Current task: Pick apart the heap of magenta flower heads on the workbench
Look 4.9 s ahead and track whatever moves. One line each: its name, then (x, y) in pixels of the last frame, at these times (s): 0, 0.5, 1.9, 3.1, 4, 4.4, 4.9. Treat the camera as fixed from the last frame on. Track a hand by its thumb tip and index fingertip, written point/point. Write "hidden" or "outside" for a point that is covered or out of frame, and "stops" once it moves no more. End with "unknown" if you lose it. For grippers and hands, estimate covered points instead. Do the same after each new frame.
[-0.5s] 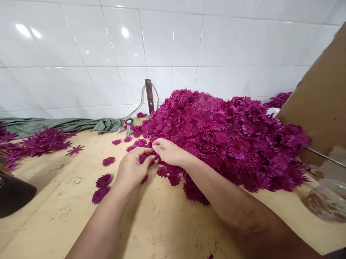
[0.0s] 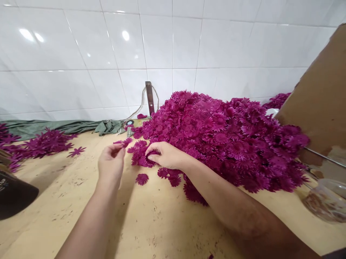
magenta flower head stack: (154, 153) (150, 149) (152, 146) (153, 146) (144, 166) (157, 147) (151, 148)
left hand: (126, 147)/(123, 147) (157, 151)/(153, 145) (149, 149)/(147, 145) (154, 148)/(149, 144) (121, 149)/(118, 151) (145, 148)/(142, 145) (158, 152)/(154, 145)
right hand: (150, 158)/(144, 160) (152, 145)/(152, 155) (153, 143)/(156, 152) (150, 146)/(153, 153) (143, 171)/(143, 173) (153, 149)/(153, 152) (150, 141)/(151, 155)

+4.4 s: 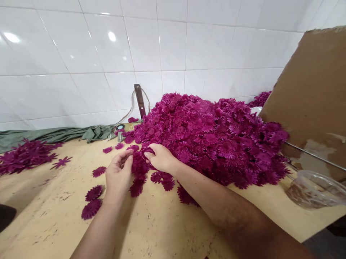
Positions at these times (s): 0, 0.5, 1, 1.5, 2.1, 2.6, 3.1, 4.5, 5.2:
magenta flower head stack: (148, 152) (142, 154) (140, 162) (145, 159) (144, 162) (143, 163) (147, 157) (137, 165) hidden
left hand: (135, 155)/(133, 151) (149, 158)/(145, 150) (130, 154)/(128, 155) (145, 158)/(145, 153) (143, 160)/(143, 162) (142, 160)/(140, 164) (121, 155)/(119, 153) (132, 156)/(131, 157) (127, 155)/(126, 152)
right hand: (144, 154)/(145, 157) (141, 146)/(143, 161) (135, 173)/(139, 171) (141, 165)/(138, 167) (140, 173)/(143, 171) (138, 171)/(142, 170) (141, 162)/(137, 166) (135, 175)/(145, 171) (144, 153)/(145, 155)

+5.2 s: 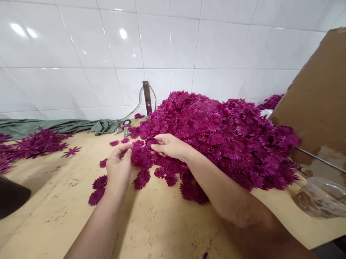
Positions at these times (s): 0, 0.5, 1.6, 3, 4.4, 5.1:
left hand: (133, 149)/(132, 146) (152, 154)/(151, 147) (145, 146)/(141, 153) (137, 145)/(130, 148) (140, 146)/(135, 144) (138, 145)/(134, 150)
right hand: (149, 147)/(150, 150) (149, 146)/(154, 153) (150, 163)/(160, 158) (137, 163)/(145, 165) (150, 137)/(156, 143) (141, 146)/(147, 149)

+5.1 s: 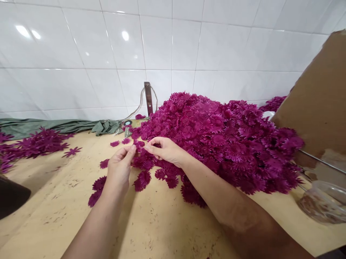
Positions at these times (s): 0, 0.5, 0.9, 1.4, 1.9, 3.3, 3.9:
left hand: (140, 146)/(135, 150) (146, 149)/(144, 147) (145, 148)/(137, 155) (133, 143)/(134, 150) (140, 147)/(139, 145) (138, 150)/(136, 152) (128, 150)/(135, 151)
right hand: (142, 147)/(149, 150) (144, 151)/(148, 154) (138, 154)/(145, 155) (152, 140)/(154, 141) (152, 143)/(149, 146) (138, 166)/(134, 157) (151, 155)/(150, 155)

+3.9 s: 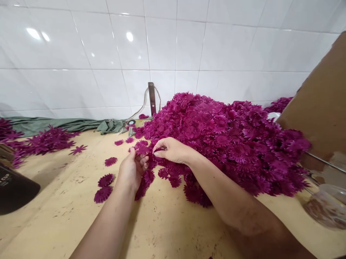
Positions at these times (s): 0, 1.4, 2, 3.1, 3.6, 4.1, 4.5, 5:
left hand: (133, 149)/(139, 150) (155, 154)/(155, 148) (152, 153)/(154, 153) (139, 150)/(135, 146) (160, 152)/(156, 149) (149, 151)/(145, 152) (141, 150)/(138, 151) (137, 147)/(132, 145)
right hand: (154, 154)/(153, 154) (153, 151)/(149, 145) (152, 153)/(148, 142) (148, 153)/(147, 154) (152, 144)/(160, 153) (144, 151)/(150, 158) (143, 163)/(149, 163) (151, 152)/(149, 152)

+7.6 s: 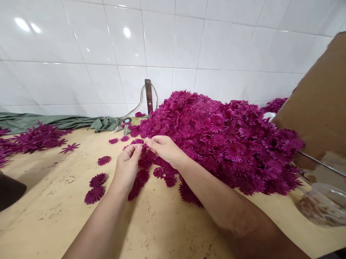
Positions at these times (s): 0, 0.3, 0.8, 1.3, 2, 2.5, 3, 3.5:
left hand: (147, 145)/(145, 148) (152, 149)/(149, 145) (145, 144)/(138, 158) (148, 144)/(142, 157) (150, 148)/(145, 145) (147, 145)/(140, 156) (141, 142)/(141, 151) (149, 149)/(141, 152)
right hand: (141, 139)/(150, 149) (145, 134)/(150, 148) (134, 147)/(137, 151) (141, 145)/(141, 149) (143, 146)/(143, 144) (141, 146)/(140, 147) (146, 143)/(148, 146) (145, 145)/(148, 146)

